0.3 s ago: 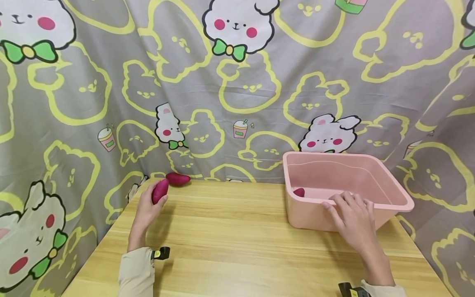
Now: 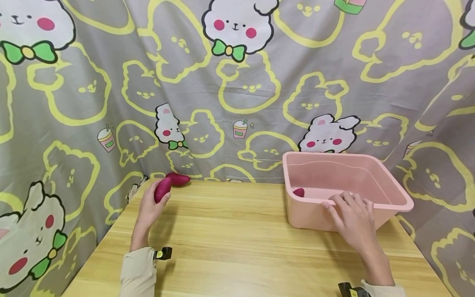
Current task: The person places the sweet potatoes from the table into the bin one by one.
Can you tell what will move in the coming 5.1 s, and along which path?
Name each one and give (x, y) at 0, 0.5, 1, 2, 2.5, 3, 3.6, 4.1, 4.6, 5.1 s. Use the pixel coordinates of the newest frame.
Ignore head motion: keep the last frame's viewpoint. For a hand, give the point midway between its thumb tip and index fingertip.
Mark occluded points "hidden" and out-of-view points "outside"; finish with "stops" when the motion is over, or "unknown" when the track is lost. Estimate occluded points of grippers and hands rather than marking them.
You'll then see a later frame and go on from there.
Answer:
purple-red sweet potato: (163, 190) (167, 188) (170, 187) (181, 186) (188, 184) (193, 182) (204, 179) (213, 179) (219, 177) (228, 175)
left hand: (164, 188) (169, 186) (172, 185) (184, 183) (190, 182) (197, 179) (208, 176) (217, 176) (221, 175) (230, 174)

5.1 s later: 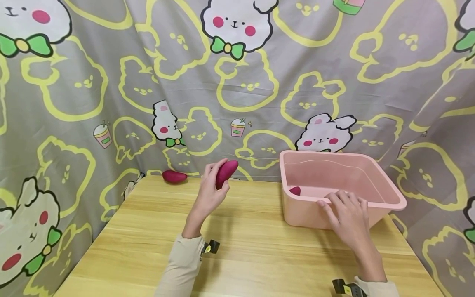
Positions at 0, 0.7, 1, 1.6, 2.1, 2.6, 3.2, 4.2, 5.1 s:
purple-red sweet potato: (226, 173) (243, 173) (250, 171) (262, 172) (273, 173) (284, 173) (296, 175) (308, 176) (309, 188)
left hand: (227, 172) (245, 170) (251, 170) (264, 171) (275, 172) (286, 174) (296, 175) (309, 176) (309, 182)

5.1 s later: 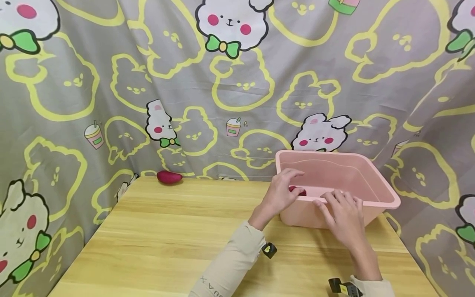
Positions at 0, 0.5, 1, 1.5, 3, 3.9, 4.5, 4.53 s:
left hand: (305, 182) (298, 180) (280, 178) (259, 176) (215, 175) (193, 173) (186, 174) (185, 174)

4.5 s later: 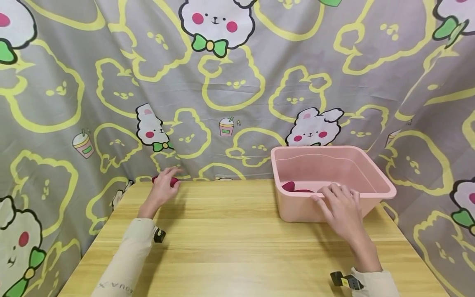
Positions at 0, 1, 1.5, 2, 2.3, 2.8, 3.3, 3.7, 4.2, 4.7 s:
left hand: (180, 177) (170, 182) (170, 184) (165, 188) (165, 189) (166, 191) (165, 189) (164, 188) (166, 185) (169, 179)

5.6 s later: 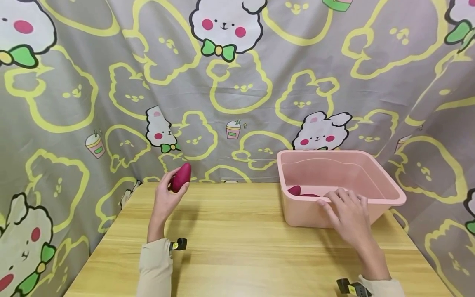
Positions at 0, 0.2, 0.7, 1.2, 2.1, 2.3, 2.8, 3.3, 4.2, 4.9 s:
purple-red sweet potato: (181, 177) (183, 177) (188, 176) (194, 175) (205, 177) (207, 177) (212, 174) (220, 172) (236, 170) (251, 168)
left hand: (184, 177) (186, 176) (190, 176) (197, 175) (208, 176) (209, 177) (214, 176) (223, 175) (239, 171) (254, 171)

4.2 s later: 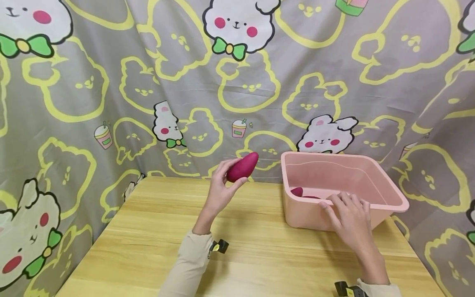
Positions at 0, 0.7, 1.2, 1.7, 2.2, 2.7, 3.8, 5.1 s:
purple-red sweet potato: (242, 167) (256, 167) (264, 168) (272, 167) (278, 169) (289, 171) (305, 182) (314, 198)
left hand: (245, 169) (259, 169) (266, 169) (275, 168) (279, 170) (288, 173) (304, 182) (296, 182)

